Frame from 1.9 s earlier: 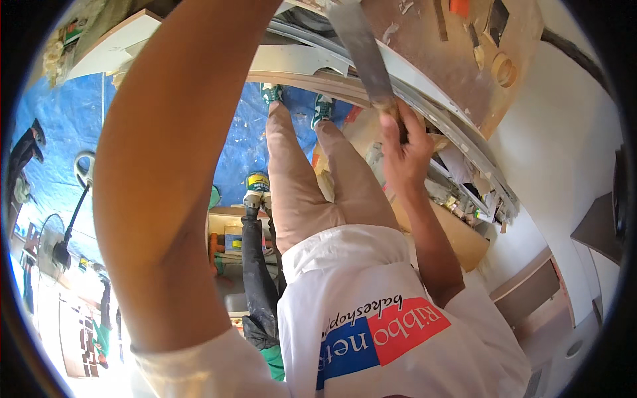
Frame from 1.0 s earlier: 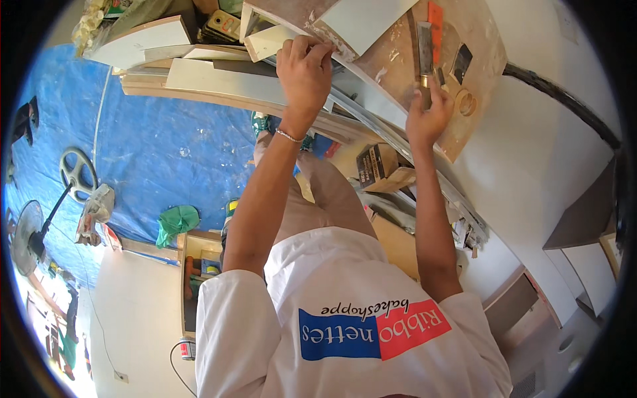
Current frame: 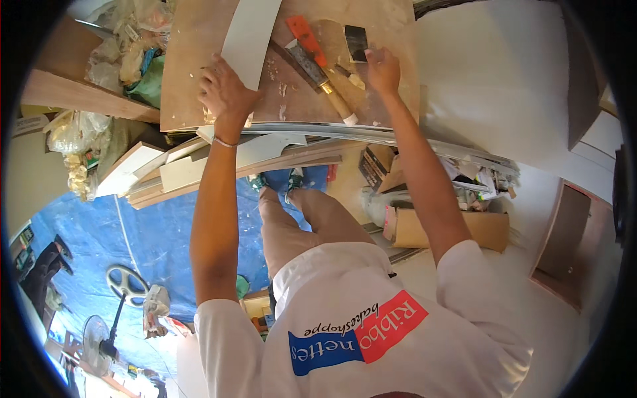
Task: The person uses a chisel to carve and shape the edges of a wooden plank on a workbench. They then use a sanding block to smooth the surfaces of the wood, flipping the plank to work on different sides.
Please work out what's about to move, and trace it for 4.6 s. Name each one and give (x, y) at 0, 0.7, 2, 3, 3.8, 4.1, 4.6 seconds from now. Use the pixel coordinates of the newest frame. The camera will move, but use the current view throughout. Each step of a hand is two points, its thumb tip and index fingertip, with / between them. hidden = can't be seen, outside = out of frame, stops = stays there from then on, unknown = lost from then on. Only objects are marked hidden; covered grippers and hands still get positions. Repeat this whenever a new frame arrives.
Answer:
white-faced wooden plank: (251, 35) (251, 125) (156, 136) (157, 131) (161, 129) (160, 133) (157, 136)
black sanding block: (356, 44) (373, 108) (230, 80) (230, 82) (243, 93) (273, 102) (255, 89)
left hand: (261, 91)/(216, 57) (275, 172)/(256, 167) (208, 113)/(216, 127) (209, 77)/(190, 56) stops
right hand: (363, 52)/(377, 49) (369, 119)/(375, 103) (240, 100)/(220, 86) (224, 106)/(228, 82) (240, 114)/(238, 103) (268, 113)/(272, 98) (247, 106)/(263, 80)

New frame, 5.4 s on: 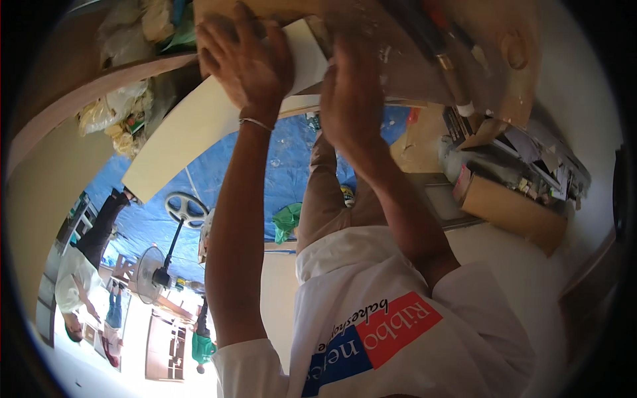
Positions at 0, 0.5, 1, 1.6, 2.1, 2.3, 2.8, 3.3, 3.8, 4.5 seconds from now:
white-faced wooden plank: (199, 119) (206, 106) (207, 102) (195, 124) (211, 110) (213, 111) (211, 106) (213, 113) (211, 107) (211, 108)
black sanding block: (333, 42) hidden hidden (292, 30) (314, 67) (312, 66) (300, 27) (324, 77) (299, 21) (326, 81)
left hand: (280, 25)/(244, 1) (312, 3)/outside (314, 12)/outside (269, 27)/(236, 5) (267, 24)/outside (266, 27)/(239, 1) (272, 26)/(244, 1) (269, 26)/(241, 3) (272, 25)/outside (269, 27)/(240, 3)
right hand: (330, 72)/(331, 34) (342, 68)/(342, 31) (372, 57)/(366, 32) (314, 74)/(303, 34) (310, 91)/(312, 53) (311, 91)/(313, 52) (303, 72)/(310, 36) (314, 92)/(318, 58) (292, 51)/(301, 16) (316, 98)/(321, 68)

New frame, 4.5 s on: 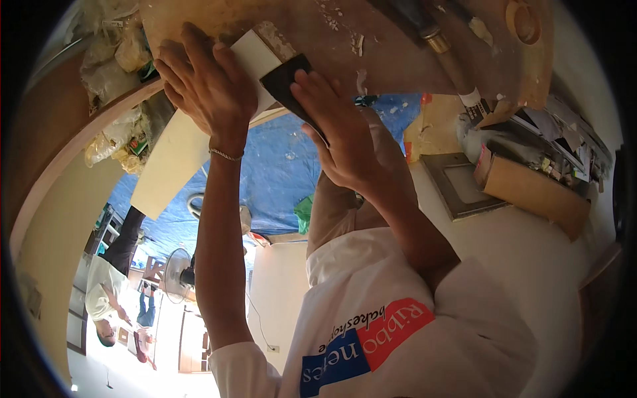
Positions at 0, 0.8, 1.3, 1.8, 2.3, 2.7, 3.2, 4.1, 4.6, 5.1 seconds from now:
white-faced wooden plank: (184, 139) (185, 137) (183, 138) (183, 141) (185, 139) (187, 134) (192, 132) (195, 141) stops
black sanding block: (293, 90) (252, 47) (247, 31) (275, 71) (291, 84) (427, 55) (388, 48) (270, 26) (303, 81) (269, 16)
left hand: (223, 44)/(189, 27) (231, 44)/(197, 23) (225, 40)/(192, 21) (230, 42)/(192, 25) (225, 38)/(191, 22) (229, 39)/(205, 34) (224, 51)/(227, 66) (225, 47)/(227, 60) (222, 47)/(225, 51) (223, 47)/(226, 50)
right hand: (286, 109)/(284, 77) (268, 80)/(259, 40) (267, 77)/(264, 40) (280, 101)/(275, 62) (298, 111)/(295, 77) (434, 79)/(426, 55) (386, 90)/(384, 46) (276, 82)/(257, 49) (292, 112)/(276, 79) (262, 71)/(253, 31)

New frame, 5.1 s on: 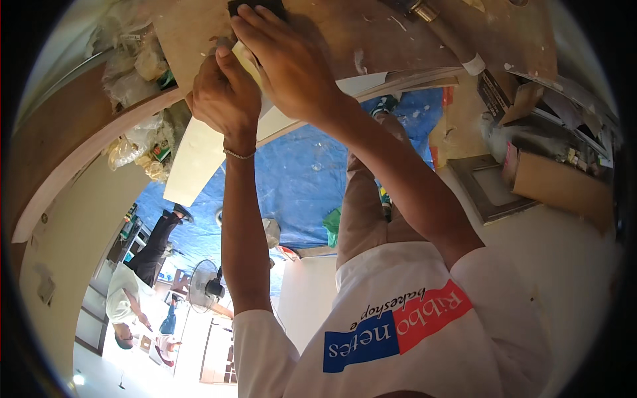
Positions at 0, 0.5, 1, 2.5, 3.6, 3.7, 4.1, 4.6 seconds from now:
white-faced wooden plank: (206, 139) (197, 168) (256, 324) (344, 355) (434, 345) (439, 344) (430, 337) (427, 341)
black sanding block: (257, 14) (384, 107) (263, 368) (352, 116) (440, 336) stops
left hand: (224, 48)/(230, 54) (166, 106)/(202, 106) (153, 330)/(223, 293) (261, 365)/(326, 360) outside/(427, 327) outside/(425, 326) (382, 394)/(418, 313) (377, 362)/(408, 298)
right hand: (260, 65)/(245, 30) (394, 157)/(382, 116) outside (361, 280)/(316, 200) (460, 395)/(468, 367) (457, 386)/(470, 357) outside/(463, 366) (440, 383)/(456, 345)

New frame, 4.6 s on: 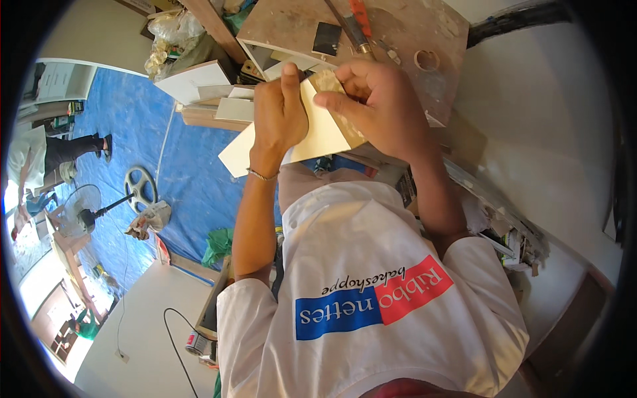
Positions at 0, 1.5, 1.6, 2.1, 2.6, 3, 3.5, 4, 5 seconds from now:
white-faced wooden plank: (307, 129) (235, 95) (234, 96) (232, 92) (249, 93) (227, 136) (254, 116) (265, 67) (281, 48)
black sanding block: (326, 39) (270, 56) (270, 57) (261, 46) (317, 23) (319, 103) (311, 107) (279, 43) (269, 45)
left hand: (290, 63)/(304, 97) (247, 54)/(254, 67) (249, 54)/(254, 68) (249, 51)/(255, 64) (238, 65)/(239, 65) (159, 113)/(173, 119) (154, 122)/(162, 121) (204, 148)/(200, 136) (248, 95)/(264, 98)
right hand: (325, 87)/(334, 94) (283, 69)/(266, 59) (281, 71)/(266, 60) (272, 66)/(260, 51) (316, 38)/(305, 23) (332, 125)/(319, 103) (325, 121)/(316, 99) (292, 46)/(278, 46) (276, 67)/(265, 48)

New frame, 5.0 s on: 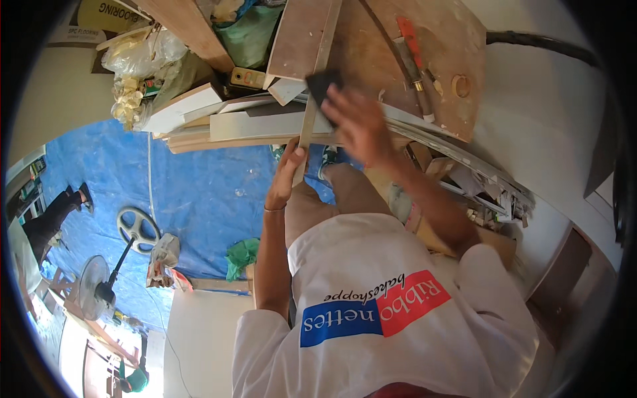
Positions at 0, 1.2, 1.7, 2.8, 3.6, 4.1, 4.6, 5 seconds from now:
white-faced wooden plank: (318, 80) (333, 76) (334, 72) (353, 78) (338, 89) stops
black sanding block: (327, 94) (313, 151) (323, 119) hidden (327, 132) (324, 131) (326, 129) (315, 163)
left hand: (297, 151)/(306, 143) (305, 129)/(320, 141) (300, 129)/(316, 151) (313, 128)/(324, 155) (313, 124)/(323, 137) (314, 122)/(323, 142) stops
right hand: (339, 123)/(326, 100) (319, 179)/(299, 136) (323, 125)/(307, 93) outside (302, 150)/(331, 89) (303, 161)/(332, 105) (303, 163)/(337, 98) (295, 192)/(318, 127)

